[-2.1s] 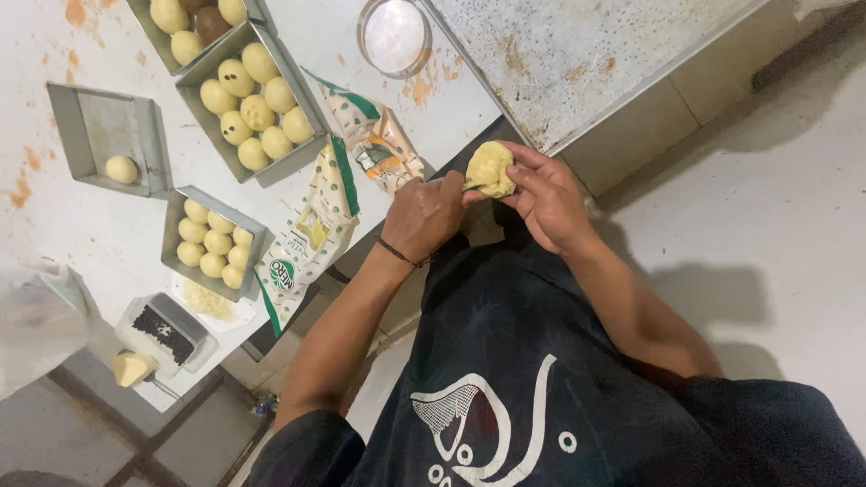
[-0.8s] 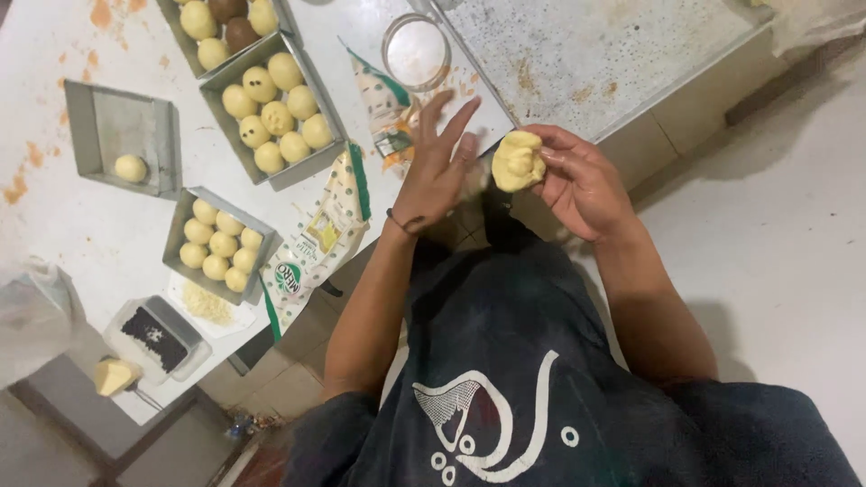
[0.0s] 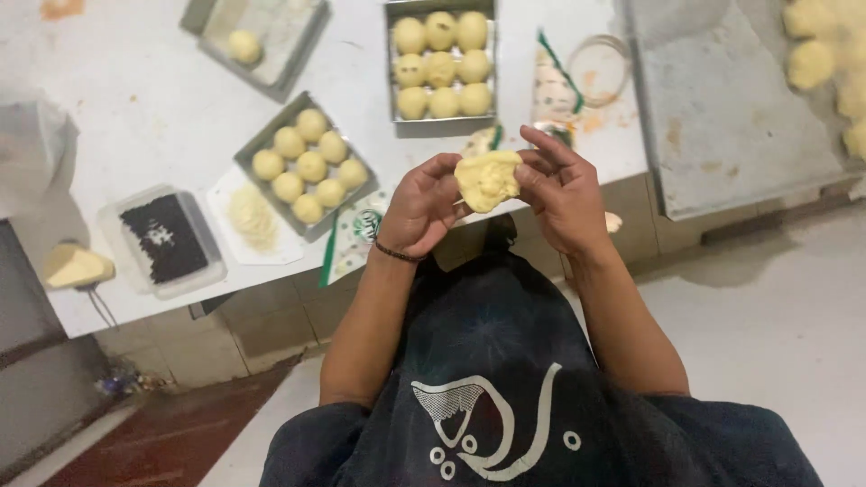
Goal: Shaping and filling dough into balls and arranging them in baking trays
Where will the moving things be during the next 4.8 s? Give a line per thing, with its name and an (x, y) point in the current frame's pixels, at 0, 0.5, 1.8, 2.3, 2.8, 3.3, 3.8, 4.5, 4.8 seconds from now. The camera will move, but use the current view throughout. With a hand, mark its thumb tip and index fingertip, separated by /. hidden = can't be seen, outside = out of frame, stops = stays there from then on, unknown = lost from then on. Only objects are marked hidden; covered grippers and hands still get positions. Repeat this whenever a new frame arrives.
yellow dough ball: (487, 180) (366, 179) (318, 217) (294, 219) (252, 201) (269, 219) (259, 231) (265, 276) (263, 241)
left hand: (454, 179)/(465, 161) (334, 178)/(338, 163) (313, 221)/(307, 205) (300, 232)/(291, 217) (254, 233)/(245, 223) (263, 235)/(260, 232) (254, 243)/(250, 238) (259, 302)/(253, 300) (263, 260)/(264, 241)
right hand: (516, 168)/(525, 128) (392, 168)/(398, 130) (337, 219)/(343, 173) (316, 219)/(310, 171) (301, 226)/(327, 95) (294, 231)/(272, 218) (274, 244)/(272, 233) (273, 300)/(287, 214) (239, 265)/(258, 199)

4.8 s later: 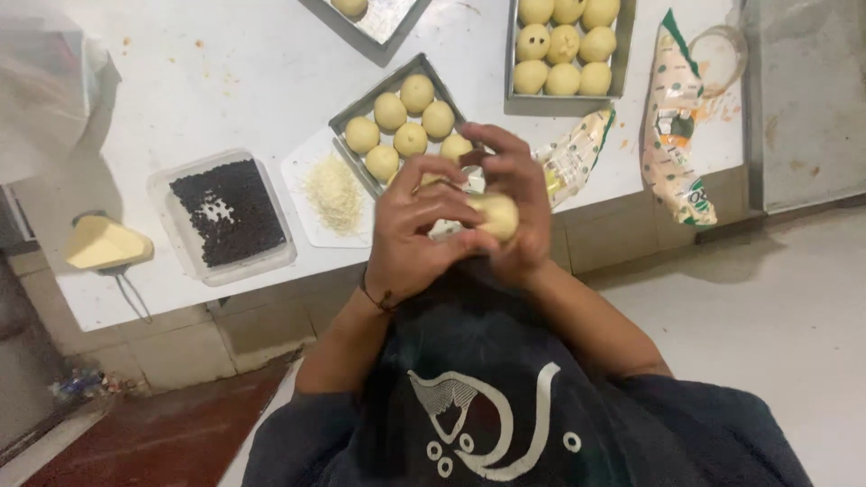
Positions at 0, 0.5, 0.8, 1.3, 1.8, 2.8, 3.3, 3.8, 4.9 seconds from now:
yellow dough ball: (495, 216) (491, 217) (499, 205) (485, 215) (467, 199) outside outside outside outside
left hand: (494, 238)/(482, 217) (493, 229)/(496, 235) (492, 218)/(491, 207) (481, 224)/(488, 221) (460, 204)/(463, 203) (288, 213)/(273, 221) (289, 203)/(280, 212) (286, 198)/(277, 209) (649, 201)/(641, 201)
right hand: (478, 242)/(488, 167) (545, 156)/(453, 146) (554, 150)/(479, 132) (514, 146)/(429, 161) (492, 134)/(413, 161) outside outside outside (856, 63)/outside

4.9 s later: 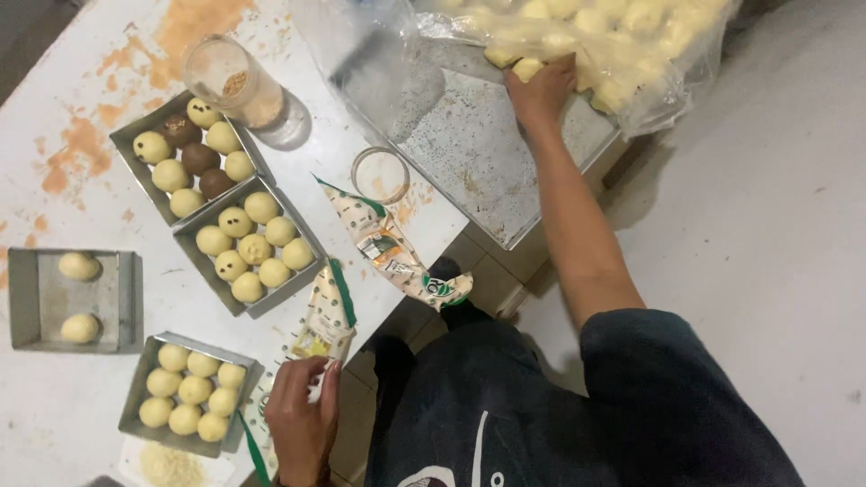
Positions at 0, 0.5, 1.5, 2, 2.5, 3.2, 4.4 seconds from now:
yellow dough ball: (528, 69) (465, 272) (453, 282) (469, 286) (501, 299) (519, 312) (514, 292)
left hand: (335, 362)/(328, 367) (490, 287)/(459, 253) (436, 290)/(422, 257) (482, 301)/(439, 265) (514, 331)/(510, 323) (489, 327)/(450, 261) (421, 251)/(418, 258)
right hand: (503, 71)/(569, 60) (456, 291)/(452, 243) (455, 268)/(443, 253) (482, 275)/(479, 282) (506, 282)/(479, 278) (525, 302)/(511, 299) (513, 279)/(506, 280)

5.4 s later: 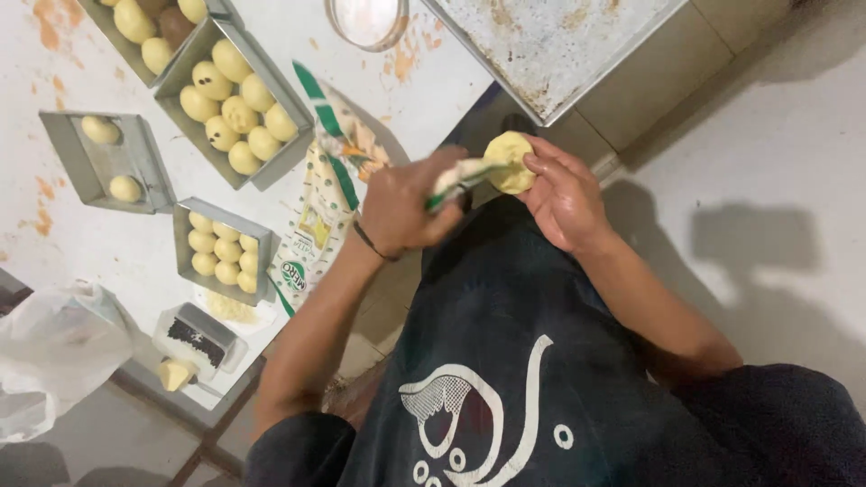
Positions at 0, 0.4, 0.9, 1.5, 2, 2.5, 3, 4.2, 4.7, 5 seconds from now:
yellow dough ball: (510, 162) (506, 153) (504, 146) (533, 111) (435, 193) (321, 240) (250, 260) (186, 307) (195, 309) (163, 347)
orange and green piping bag: (368, 160) (369, 164) (371, 156) (350, 124) (334, 119) stops
left hand: (460, 201)/(459, 161) (465, 185)/(453, 165) (456, 188)/(451, 168) (459, 148)/(431, 115) (404, 180)/(424, 154) (284, 238)/(300, 223) (233, 275)/(233, 265) (198, 336)/(190, 314) (197, 307)/(188, 306) (168, 360)/(170, 356)
right hand: (528, 156)/(512, 136) (528, 151)/(512, 124) (527, 135)/(509, 111) (569, 99)/(541, 76) (461, 202)/(430, 157) (335, 231)/(332, 212) (257, 242)/(252, 212) (206, 311)/(175, 275) (210, 313)/(170, 284) (187, 342)/(138, 324)

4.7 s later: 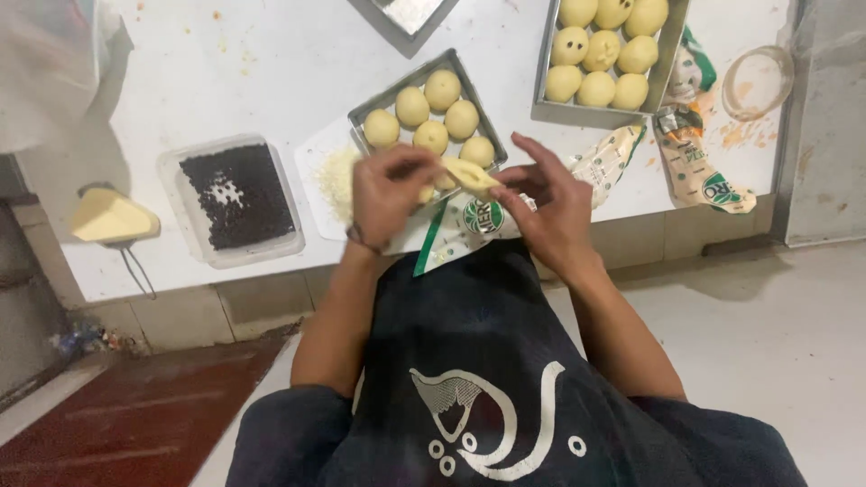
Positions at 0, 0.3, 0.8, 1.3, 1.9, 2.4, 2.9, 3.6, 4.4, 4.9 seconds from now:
yellow dough ball: (467, 174) (473, 195) (483, 181) (491, 203) (478, 264) (481, 225) (487, 187) (443, 153) (396, 105) outside
left hand: (446, 171)/(440, 164) (485, 216)/(480, 213) (481, 209)/(478, 198) (485, 214)/(486, 208) (481, 302)/(484, 290) (474, 236)/(472, 227) (467, 183)/(484, 192) (431, 161)/(436, 164) (387, 124)/(385, 112) (244, 165)/(234, 155)
right hand: (492, 193)/(517, 135) (485, 209)/(501, 151) (499, 209)/(510, 165) (499, 216)/(497, 188) (483, 288)/(510, 181) (575, 238)/(520, 160) (563, 141)/(480, 118) (477, 90)/(414, 98) (385, 92)/(374, 100) outside

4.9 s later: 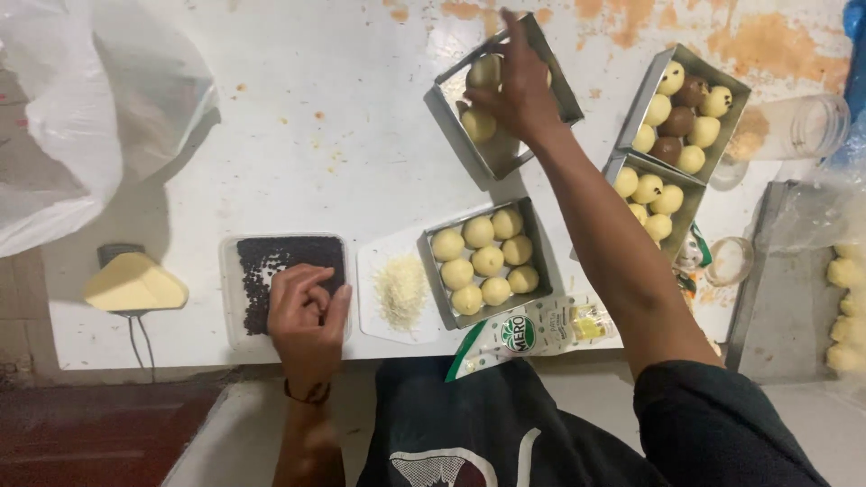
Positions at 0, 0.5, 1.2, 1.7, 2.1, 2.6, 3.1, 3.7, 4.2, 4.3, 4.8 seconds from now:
yellow dough piece: hidden hidden hidden hidden hidden (834, 270) (834, 270) (839, 216) (768, 359) (725, 405) (655, 423)
left hand: (342, 284)/(334, 274) (325, 286)/(322, 281) (315, 301)/(311, 290) (382, 335)/(377, 326) (620, 391)/(614, 383) (629, 425)/(617, 402) (623, 422)/(610, 395) (638, 429)/(628, 403) (743, 455)/(713, 402) (743, 443)/(722, 392) (656, 450)/(655, 371)
right hand: (465, 99)/(504, 12) (481, 94)/(500, 33) (494, 60)/(492, 44) (586, 107)/(591, 110) (780, 316)/(781, 313) (864, 282)/outside (837, 237)/outside (815, 222)/(840, 203) (746, 340)/(757, 318) (685, 385)/(693, 362) (652, 409)/(641, 386)

